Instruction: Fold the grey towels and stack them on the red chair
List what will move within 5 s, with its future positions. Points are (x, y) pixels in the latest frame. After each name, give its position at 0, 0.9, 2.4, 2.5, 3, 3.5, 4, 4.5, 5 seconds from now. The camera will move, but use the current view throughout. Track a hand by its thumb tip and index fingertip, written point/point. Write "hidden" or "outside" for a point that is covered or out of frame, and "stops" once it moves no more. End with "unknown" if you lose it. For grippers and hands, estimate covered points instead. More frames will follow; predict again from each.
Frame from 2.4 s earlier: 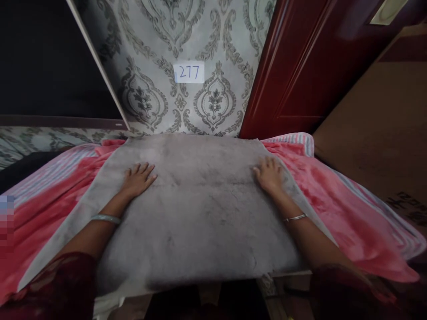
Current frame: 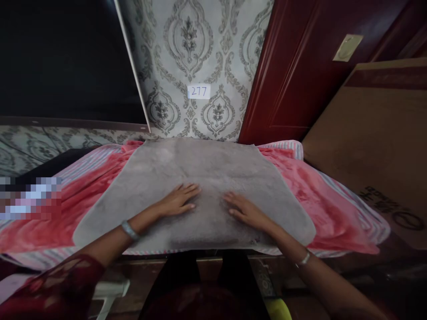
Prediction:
left hand: (195, 206)/(200, 190) (247, 211)/(253, 198) (275, 186)/(274, 175) (277, 191)/(279, 182) (276, 271)/(286, 269) (209, 176)/(206, 165) (181, 185)/(182, 175) (144, 198)/(146, 185) (121, 179)/(117, 173)
right hand: (227, 211)/(220, 198) (264, 176)/(261, 172) (323, 182)/(302, 172) (326, 184)/(305, 173) (324, 183)/(300, 175) (259, 176)/(258, 171) (245, 187)/(245, 178) stops

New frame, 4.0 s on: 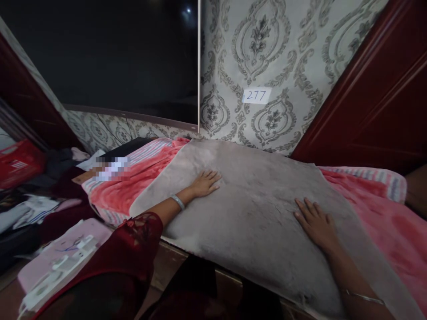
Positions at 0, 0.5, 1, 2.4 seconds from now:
left hand: (218, 187)/(220, 177) (183, 190)/(186, 178) (168, 168)/(166, 161) unknown
right hand: (294, 212)/(294, 200) (295, 212)/(294, 201) (295, 211)/(294, 201) (268, 199)/(266, 192)

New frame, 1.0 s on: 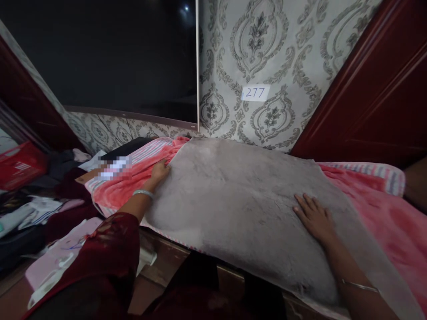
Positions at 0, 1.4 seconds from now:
right hand: (295, 206)/(294, 197) (267, 196)/(265, 189)

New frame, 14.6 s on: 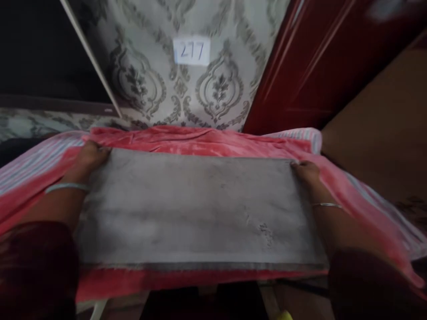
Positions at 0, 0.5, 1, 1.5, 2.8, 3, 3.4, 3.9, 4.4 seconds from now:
grey towel: (200, 206) (212, 213) (210, 195) stops
left hand: (107, 150)/(100, 151) (111, 151)/(107, 153) (115, 153)/(110, 148) (134, 227)/(130, 204) (105, 243)/(93, 223) (103, 245)/(92, 223) (99, 243)/(91, 222) (102, 238)/(93, 220) (180, 261)/(181, 234)

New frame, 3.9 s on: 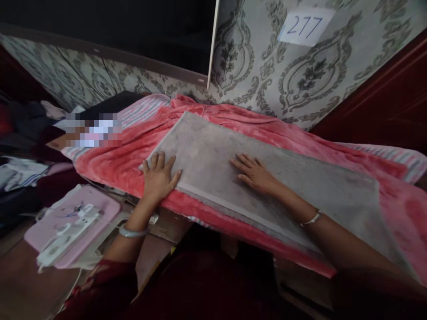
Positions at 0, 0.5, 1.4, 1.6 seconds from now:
left hand: (181, 171)/(174, 159) (228, 211)/(234, 193) (229, 206)/(233, 192) (225, 202)/(233, 195)
right hand: (234, 175)/(228, 162) (236, 170)/(230, 157) (258, 199)/(253, 182) (274, 231)/(269, 212)

